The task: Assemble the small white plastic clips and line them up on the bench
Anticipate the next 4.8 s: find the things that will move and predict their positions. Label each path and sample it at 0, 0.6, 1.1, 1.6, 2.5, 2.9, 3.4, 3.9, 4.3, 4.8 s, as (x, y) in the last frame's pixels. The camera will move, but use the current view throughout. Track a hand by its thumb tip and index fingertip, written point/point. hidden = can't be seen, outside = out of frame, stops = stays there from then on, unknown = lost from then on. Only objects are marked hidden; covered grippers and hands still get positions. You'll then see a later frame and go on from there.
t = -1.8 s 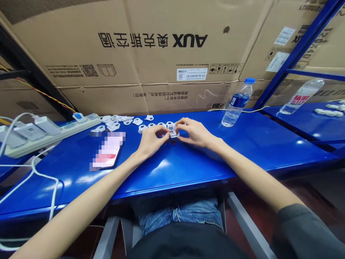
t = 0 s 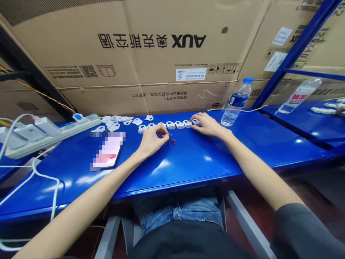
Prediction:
white plastic clip: (187, 124) (187, 123) (177, 133) (178, 134) (176, 132) (175, 130) stops
left hand: (169, 135)/(168, 136) (168, 133)/(170, 134) (164, 136)/(166, 138) (166, 136)/(169, 137) (167, 131)/(170, 130) (171, 131)/(172, 131) (171, 131)/(171, 131) (171, 131)/(171, 131) (170, 130)/(170, 132) (169, 130)/(171, 128)
right hand: (192, 125)/(190, 121) (189, 129)/(189, 126) (183, 139)/(181, 136) (182, 140)/(181, 138) (181, 138)/(179, 135) (178, 136)/(176, 134) (176, 136)/(176, 133) stops

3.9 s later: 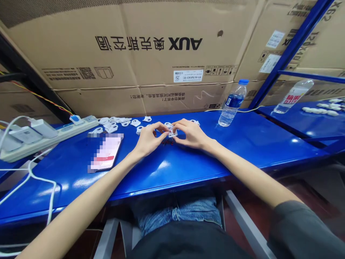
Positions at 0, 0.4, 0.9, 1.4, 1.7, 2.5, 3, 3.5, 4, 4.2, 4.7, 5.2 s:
white plastic clip: (172, 132) (171, 130) (171, 131) (190, 119) (187, 122) hidden hidden hidden hidden hidden hidden (185, 124)
white plastic clip: (177, 125) (177, 125) (177, 125) (177, 125) (177, 125) (177, 127) (171, 127) (169, 127) (169, 128) (169, 128) (169, 128) (174, 119)
left hand: (169, 132)/(169, 132) (168, 131)/(168, 133) (167, 131)/(169, 129) (173, 144)/(174, 142) (172, 144)/(173, 144) (169, 131)/(169, 133) (170, 133)/(168, 133) (169, 129)/(168, 129) (169, 129)/(168, 130) (169, 130)/(168, 130) (168, 129)/(167, 127) (168, 134)/(168, 131)
right hand: (174, 137)/(173, 134) (174, 136)/(173, 134) (172, 136)/(172, 134) (191, 122)/(192, 121) (189, 125)/(189, 125) (179, 131)/(178, 128) (176, 131)/(173, 129) (175, 131)/(171, 130) (174, 132)/(170, 132) (174, 131)/(170, 131) (173, 132)/(169, 132) (179, 126)/(177, 124)

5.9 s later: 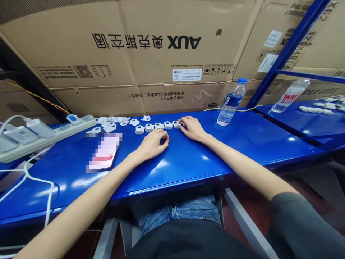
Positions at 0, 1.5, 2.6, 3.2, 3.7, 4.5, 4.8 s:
left hand: (167, 142)/(168, 143) (164, 134)/(164, 134) (165, 129)/(164, 131) (159, 135)/(162, 136) (158, 139)/(160, 138) (154, 132)/(156, 131) (153, 127)/(155, 124)
right hand: (181, 126)/(179, 125) (172, 135)/(169, 133) (171, 135)/(167, 133) (172, 127)/(171, 126) (171, 125)/(171, 124) (160, 130)/(159, 126) (160, 132)/(158, 127)

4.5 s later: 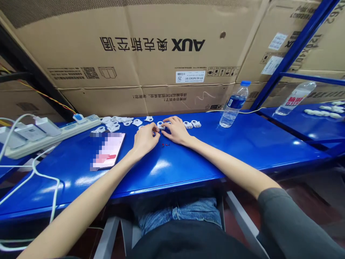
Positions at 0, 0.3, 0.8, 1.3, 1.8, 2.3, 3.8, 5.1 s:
left hand: (156, 133)/(159, 131) (156, 128)/(158, 125) (160, 126)/(161, 124) (160, 125)/(162, 125) (160, 125)/(162, 125) (160, 125)/(161, 124) (149, 131)/(151, 127) (152, 127)/(153, 125)

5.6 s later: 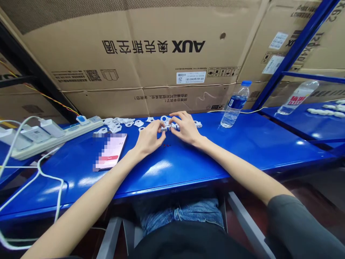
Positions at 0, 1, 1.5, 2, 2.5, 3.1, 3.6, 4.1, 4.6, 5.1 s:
left hand: (163, 132)/(164, 128) (167, 141)/(168, 144) (162, 150)/(166, 149) (167, 131)/(164, 131) (165, 122)/(159, 121) (162, 120)/(157, 120) (161, 121)/(158, 121) (159, 123)/(162, 120) (162, 125)/(163, 122) (161, 127)/(161, 125)

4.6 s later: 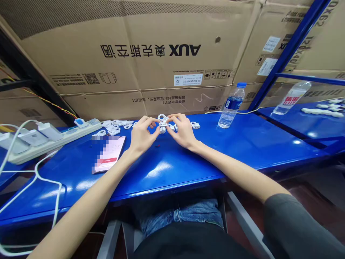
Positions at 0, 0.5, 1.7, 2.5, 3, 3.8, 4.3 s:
white plastic clip: (162, 120) (161, 122) (152, 130) stops
white plastic clip: hidden hidden (142, 132) (158, 125) (163, 125) stops
left hand: (160, 126)/(161, 123) (159, 128)/(159, 127) (139, 135)/(140, 131) (156, 129)/(156, 127) (158, 131)/(159, 128) (156, 146)/(158, 146) (156, 143)/(158, 144)

